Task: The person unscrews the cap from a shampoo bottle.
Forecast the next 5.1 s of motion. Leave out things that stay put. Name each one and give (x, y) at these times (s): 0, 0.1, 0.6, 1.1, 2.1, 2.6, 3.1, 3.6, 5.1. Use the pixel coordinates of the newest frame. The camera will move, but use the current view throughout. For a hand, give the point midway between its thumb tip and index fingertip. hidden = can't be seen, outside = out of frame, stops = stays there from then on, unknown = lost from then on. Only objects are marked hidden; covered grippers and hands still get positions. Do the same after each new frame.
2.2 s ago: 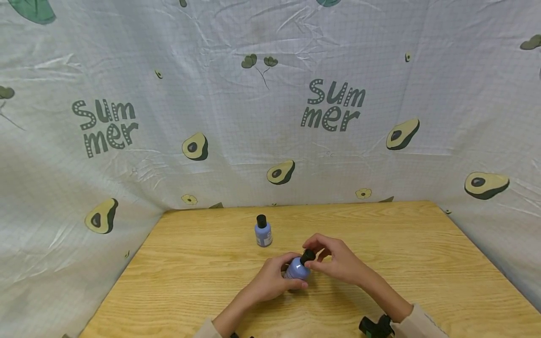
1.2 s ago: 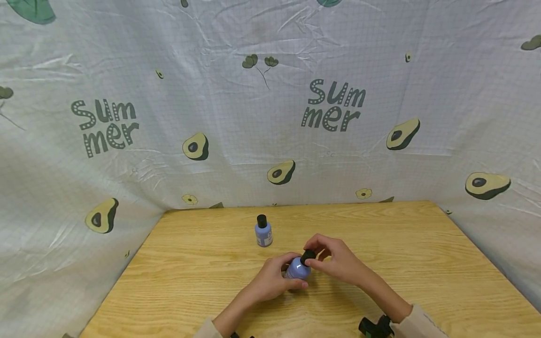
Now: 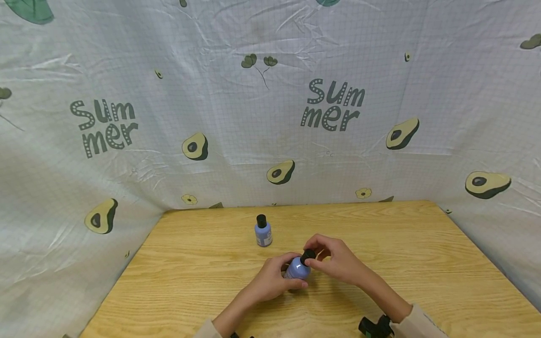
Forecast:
blue shampoo bottle: (298, 270) (298, 271) (298, 270) (298, 270) (299, 270) (299, 268) (299, 260) (301, 237) (304, 221)
black bottle cap: (308, 257) (308, 257) (308, 257) (308, 257) (321, 243) (332, 234) (338, 233) (339, 235) (338, 238)
left hand: (304, 269) (303, 269) (303, 268) (304, 268) (303, 269) (304, 268) (304, 257) (303, 232) (305, 217)
right hand: (300, 256) (300, 256) (299, 256) (300, 256) (313, 240) (324, 232) (330, 231) (332, 234) (331, 236)

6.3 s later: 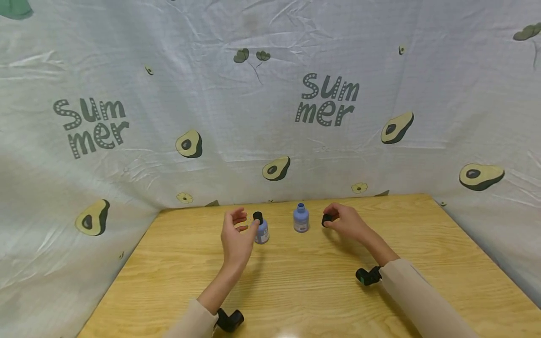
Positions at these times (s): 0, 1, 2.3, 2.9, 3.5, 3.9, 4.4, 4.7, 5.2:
blue shampoo bottle: (262, 232) (262, 232) (260, 232) (262, 240) (276, 256) (281, 263) (288, 267) (291, 270) (292, 272)
black bottle cap: (258, 217) (258, 217) (258, 218) (262, 224) (279, 239) (287, 247) (297, 252) (300, 255) (302, 258)
left hand: (249, 214) (254, 225) (257, 226) (262, 234) (278, 252) (285, 259) (291, 265) (294, 269) (296, 271)
right hand: (320, 219) (320, 221) (322, 221) (312, 243) (304, 251) (301, 251) (298, 250) (296, 251) (297, 256)

